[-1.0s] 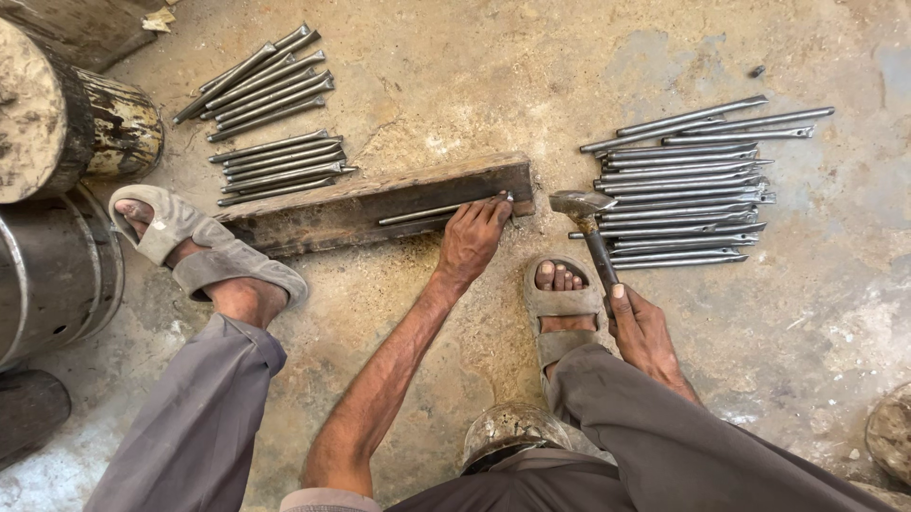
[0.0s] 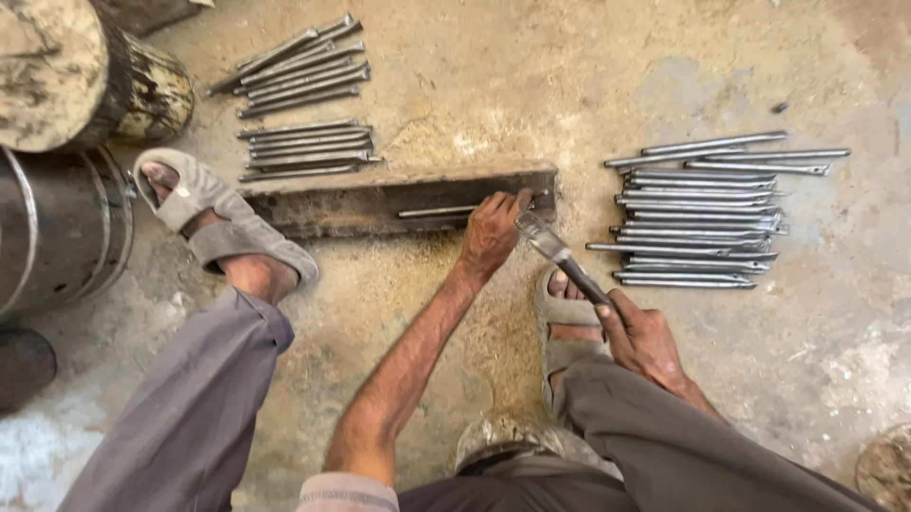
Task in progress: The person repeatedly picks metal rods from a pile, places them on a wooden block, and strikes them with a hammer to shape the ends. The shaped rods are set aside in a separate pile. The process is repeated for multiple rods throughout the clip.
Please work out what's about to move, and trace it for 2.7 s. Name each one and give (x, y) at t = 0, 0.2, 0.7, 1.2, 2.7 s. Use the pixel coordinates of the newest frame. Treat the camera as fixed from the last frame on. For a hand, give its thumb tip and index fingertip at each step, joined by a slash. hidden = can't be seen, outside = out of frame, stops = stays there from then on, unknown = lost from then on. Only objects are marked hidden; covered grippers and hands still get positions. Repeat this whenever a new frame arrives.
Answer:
hammer: (561, 256) (610, 271) (635, 252) (590, 251) (568, 241)
steel rod: (455, 210) (456, 213) (455, 214) (455, 213) (493, 236)
thin metal pin: (537, 196) (530, 206) (534, 211) hidden (502, 272)
left hand: (510, 212)/(524, 188) (512, 215)/(523, 193) (515, 216)/(525, 198) (515, 217)/(523, 199) (473, 257)/(461, 248)
right hand: (603, 308)/(606, 313) (627, 312)/(618, 314) (650, 316)/(627, 324) (622, 303)/(614, 301) (599, 290)/(594, 303)

